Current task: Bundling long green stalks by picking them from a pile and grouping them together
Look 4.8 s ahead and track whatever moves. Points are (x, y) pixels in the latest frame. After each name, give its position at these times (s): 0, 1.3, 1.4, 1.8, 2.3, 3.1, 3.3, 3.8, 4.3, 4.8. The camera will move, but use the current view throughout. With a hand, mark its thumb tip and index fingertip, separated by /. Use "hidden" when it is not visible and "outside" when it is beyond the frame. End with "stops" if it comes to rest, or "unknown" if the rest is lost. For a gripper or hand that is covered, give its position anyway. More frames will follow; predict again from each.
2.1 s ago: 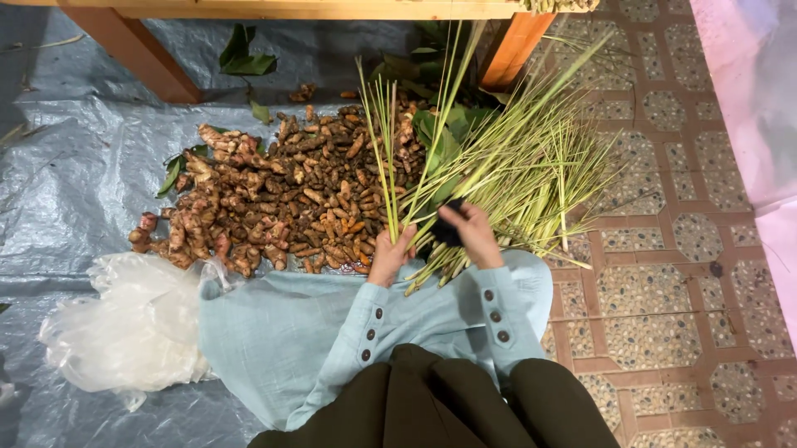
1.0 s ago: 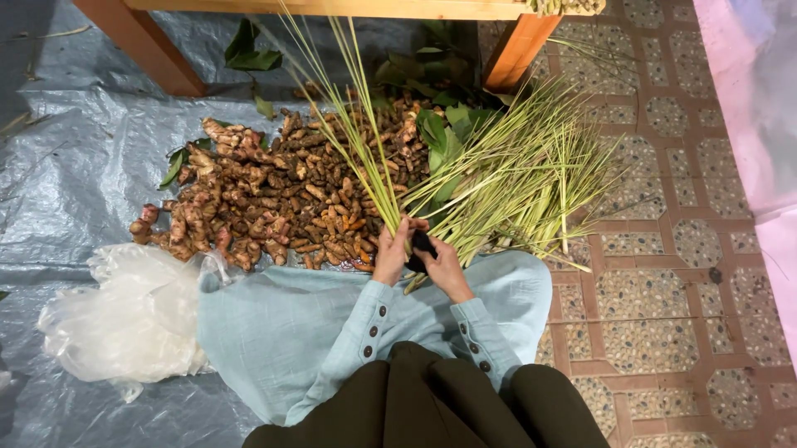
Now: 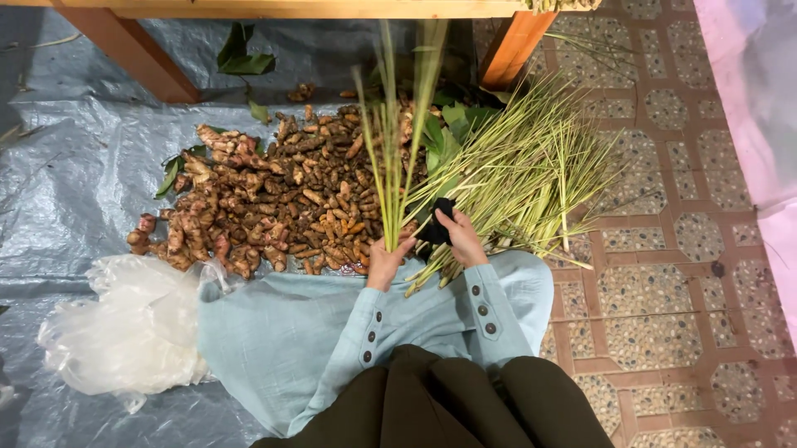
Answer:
black cloth: (437, 223) (461, 192) (455, 192) (441, 207) (430, 272) (494, 198) (515, 153) outside (528, 13) (552, 10)
bunch of lemongrass stalks: (392, 162) (406, 163) (411, 166) (412, 175) (331, 177) (368, 117) (442, 22) outside outside outside
left hand: (419, 238)/(412, 231) (419, 250)/(425, 243) (422, 250)/(430, 243) (420, 246)/(423, 258) (382, 222)/(399, 238) (386, 120)/(386, 108) (451, 17)/(440, 2) outside outside (483, 60)/(490, 36)
right hand: (434, 208)/(433, 210) (450, 174)/(452, 186) (445, 171)/(447, 184) (437, 177)/(434, 179) (408, 255)/(413, 219) (482, 187)/(484, 161) (508, 134)/(520, 109) outside outside outside

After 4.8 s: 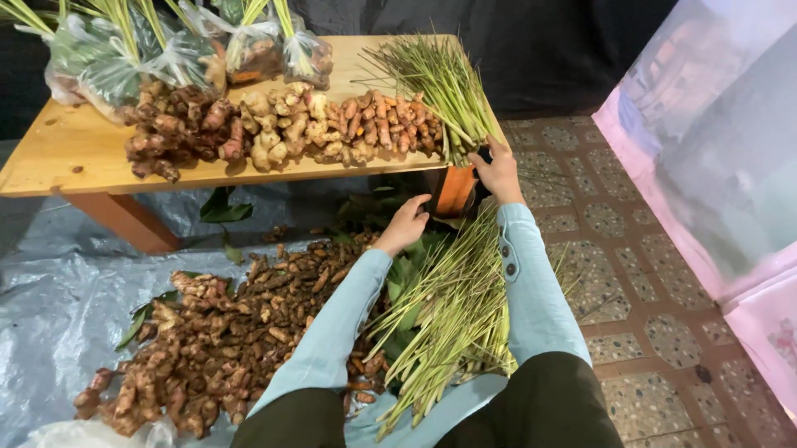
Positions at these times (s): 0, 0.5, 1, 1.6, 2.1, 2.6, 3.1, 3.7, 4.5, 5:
black cloth: (478, 174) (459, 286) (455, 354) (430, 395) (396, 398) (408, 376) (395, 382) (380, 379) (403, 374) (373, 380)
bunch of lemongrass stalks: hidden hidden hidden (437, 332) (426, 339) (420, 337) (406, 305) (365, 306) (407, 322) (390, 294)
left hand: (426, 215)/(431, 196) (397, 328)/(403, 314) (421, 390)/(414, 376) (393, 384)/(401, 390) (381, 393)/(391, 398) (373, 403)/(377, 395) (385, 391)/(381, 376) (374, 386)/(369, 367) (353, 386)/(361, 383) (356, 393)/(358, 378)
right hand: (468, 155)/(489, 136) (457, 259)/(459, 253) (453, 359)/(456, 335) (432, 384)/(434, 370) (379, 386)/(389, 391) (394, 356)/(406, 365) (387, 375)/(394, 373) (371, 384)/(375, 372) (407, 350)/(396, 346) (400, 367)/(379, 355)

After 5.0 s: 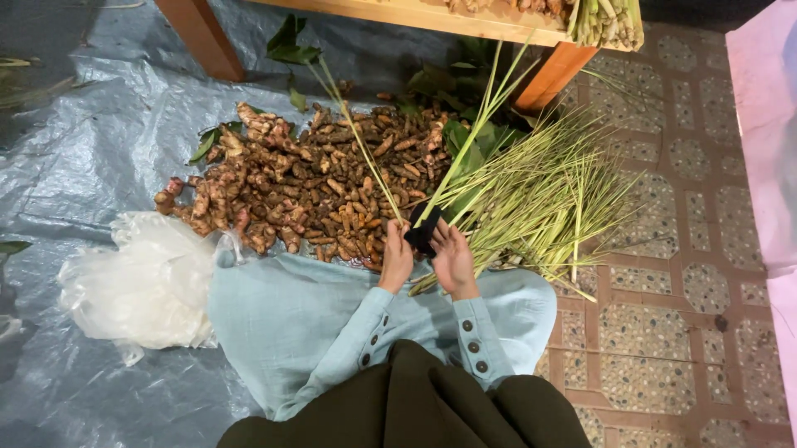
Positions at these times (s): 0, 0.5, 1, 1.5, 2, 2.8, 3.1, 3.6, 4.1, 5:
black cloth: (423, 229) (433, 243) (479, 205) (442, 230) (443, 225) (444, 237) (455, 232) (483, 238) (455, 249) (452, 262)
bunch of lemongrass stalks: (458, 156) (405, 158) (412, 150) (500, 178) (502, 163) (464, 145) (482, 154) (466, 164) (471, 173) (429, 168)
left hand: (403, 239)/(408, 226) (416, 238)/(422, 228) (420, 233)/(426, 231) (418, 221)/(425, 231) (438, 240)/(440, 248) (430, 233)/(432, 242) (436, 237)/(438, 240) (443, 245)/(444, 243) (438, 249)/(439, 256) (432, 252)/(428, 249)
right hand: (452, 223)/(434, 210) (428, 233)/(433, 227) (474, 197)/(482, 193) (447, 223)/(447, 215) (438, 209)/(442, 212) (448, 224)/(442, 220) (461, 220)/(454, 216) (494, 229)/(492, 221) (450, 220)/(447, 221) (453, 233)/(456, 246)

